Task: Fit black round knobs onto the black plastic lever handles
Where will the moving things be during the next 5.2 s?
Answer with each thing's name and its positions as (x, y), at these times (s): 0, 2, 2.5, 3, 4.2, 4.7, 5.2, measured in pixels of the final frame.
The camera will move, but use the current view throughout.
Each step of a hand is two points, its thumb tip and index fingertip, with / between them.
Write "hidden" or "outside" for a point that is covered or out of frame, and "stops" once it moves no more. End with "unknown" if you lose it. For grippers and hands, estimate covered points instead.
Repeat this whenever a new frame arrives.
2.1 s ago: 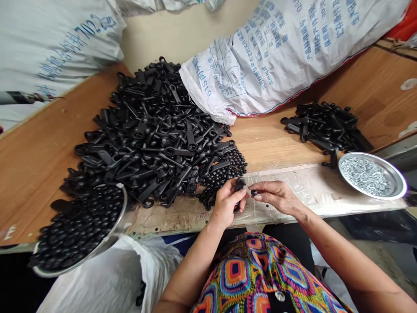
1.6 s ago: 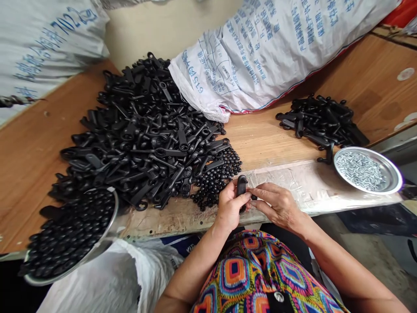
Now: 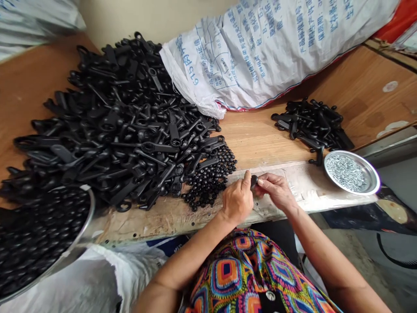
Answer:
black plastic lever handle: (252, 182) (285, 198) (276, 194) (364, 125) hidden hidden hidden
black plastic lever handle: hidden hidden hidden hidden hidden (184, 204) (232, 244)
left hand: (250, 189)/(252, 173) (275, 199)/(276, 191) (265, 197)/(268, 196) (207, 182)/(204, 169) (165, 183)/(167, 178) (176, 198)/(174, 176) (237, 264)/(248, 252)

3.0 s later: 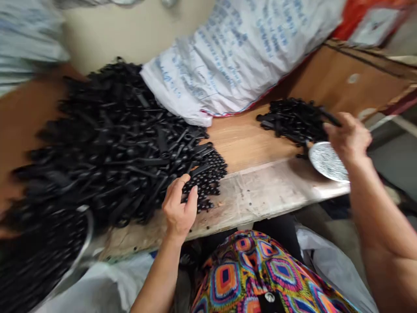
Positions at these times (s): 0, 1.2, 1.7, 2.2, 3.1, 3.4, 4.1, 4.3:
black plastic lever handle: hidden hidden (175, 213) (224, 245) (245, 187) (241, 186) (246, 186) (252, 184)
left hand: (194, 189)/(190, 177) (156, 196)/(159, 191) (166, 208)/(162, 187) (229, 263)/(240, 251) (244, 191)/(246, 178) (240, 191)/(242, 177) (240, 190)/(240, 176) (245, 188)/(245, 175)
right hand: (325, 129)/(328, 117) (218, 210)/(217, 206) unknown

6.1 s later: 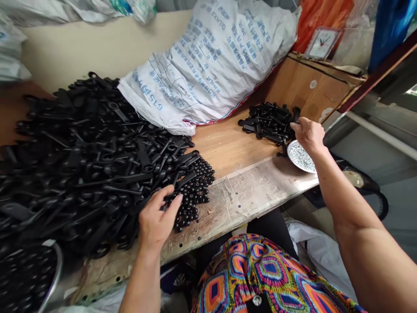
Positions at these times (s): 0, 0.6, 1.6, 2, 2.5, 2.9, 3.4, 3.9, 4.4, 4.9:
black plastic lever handle: hidden hidden (129, 229) (215, 211) (241, 194) (241, 192) (242, 189) (239, 192) (222, 200) (228, 201)
black round knob: hidden hidden hidden hidden hidden hidden (281, 178) (263, 189) (231, 200) (234, 199)
left hand: (178, 197)/(174, 188) (133, 209)/(134, 201) (135, 234)/(136, 229) (207, 209)/(218, 203) (229, 191)/(229, 183) (257, 186)/(242, 168) (242, 196)/(240, 187) (247, 194)/(245, 189) (222, 204)/(222, 188) (228, 203)/(221, 187)

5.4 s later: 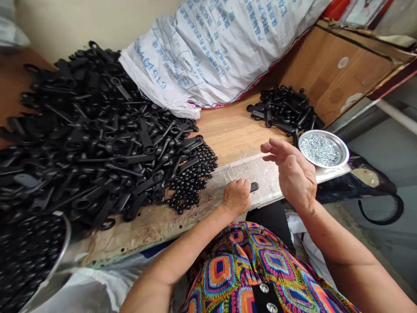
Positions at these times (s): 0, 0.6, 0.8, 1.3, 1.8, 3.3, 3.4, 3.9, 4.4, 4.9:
black plastic lever handle: (253, 187) (242, 187) (242, 158) (258, 117) hidden hidden hidden hidden hidden hidden
black plastic lever handle: hidden hidden hidden hidden hidden hidden (247, 179) (245, 177) (237, 186) (232, 187)
black round knob: hidden hidden hidden hidden hidden hidden hidden hidden (251, 181) (240, 183)
left hand: (246, 191)/(248, 188) (242, 191)/(239, 187) (227, 187)/(219, 169) (176, 197)/(173, 187) (144, 194)/(138, 187) (253, 173)/(246, 174) (245, 173)/(242, 170) (248, 185)/(251, 180) (244, 196)/(245, 192) (236, 195)/(239, 185)
right hand: (274, 160)/(264, 146) (244, 191)/(236, 185) (250, 157)/(247, 156) (263, 123)/(263, 121) (218, 170)/(218, 171) (267, 176)/(264, 176) (268, 176)/(265, 176) (267, 183)/(262, 182) (255, 179)/(249, 179) (243, 179)/(242, 182)

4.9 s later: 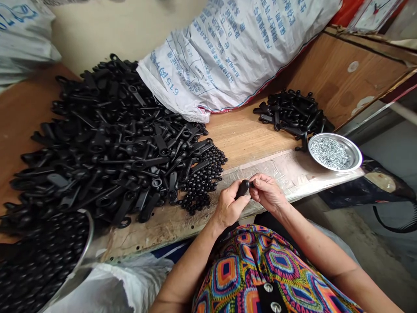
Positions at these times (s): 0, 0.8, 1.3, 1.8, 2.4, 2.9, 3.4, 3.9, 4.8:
black plastic lever handle: (243, 189) (248, 188) (255, 184) (267, 146) (281, 105) (268, 119) hidden hidden hidden
black plastic lever handle: hidden hidden hidden hidden hidden hidden hidden (166, 188) (229, 180)
left hand: (248, 196)/(250, 187) (250, 194)/(250, 179) (249, 190)/(252, 178) (256, 194)/(256, 193) (207, 178)/(200, 161) (157, 186)/(146, 178) (166, 196)/(166, 187) (166, 198)/(166, 195) (235, 189)/(234, 190)
right hand: (255, 180)/(253, 184) (260, 185)/(256, 187) (280, 169)/(273, 158) (255, 189)/(246, 176) (280, 101)/(281, 98) (270, 116)/(269, 114) (227, 170)/(224, 172) (224, 171)/(225, 172) (265, 178)/(258, 174)

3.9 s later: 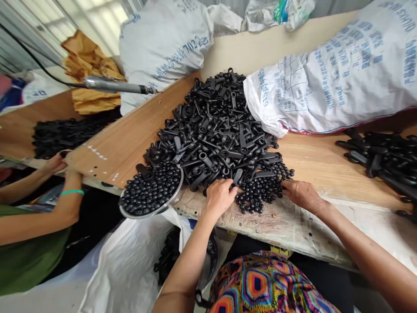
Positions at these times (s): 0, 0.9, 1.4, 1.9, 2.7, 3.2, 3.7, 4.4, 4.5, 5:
black plastic lever handle: (236, 179) (309, 204) (329, 208) (327, 210) (341, 219) (336, 225) (387, 193) outside outside hidden
black round knob: hidden (352, 220) (355, 216) (352, 218) (359, 226) hidden hidden hidden hidden hidden
left hand: (234, 187)/(233, 185) (314, 216)/(312, 216) (336, 215)/(336, 215) (317, 210)/(327, 198) (327, 216)/(332, 202) (322, 216)/(328, 207) (324, 227)/(321, 224) (264, 192)/(260, 179) (246, 188)/(241, 177) (218, 188)/(220, 185)
right hand: (287, 190)/(285, 191) (362, 226)/(348, 216) (357, 222)/(355, 212) (356, 220)/(350, 216) (368, 227)/(357, 225) (385, 218)/(371, 214) (341, 210)/(338, 190) outside outside (309, 202)/(303, 197)

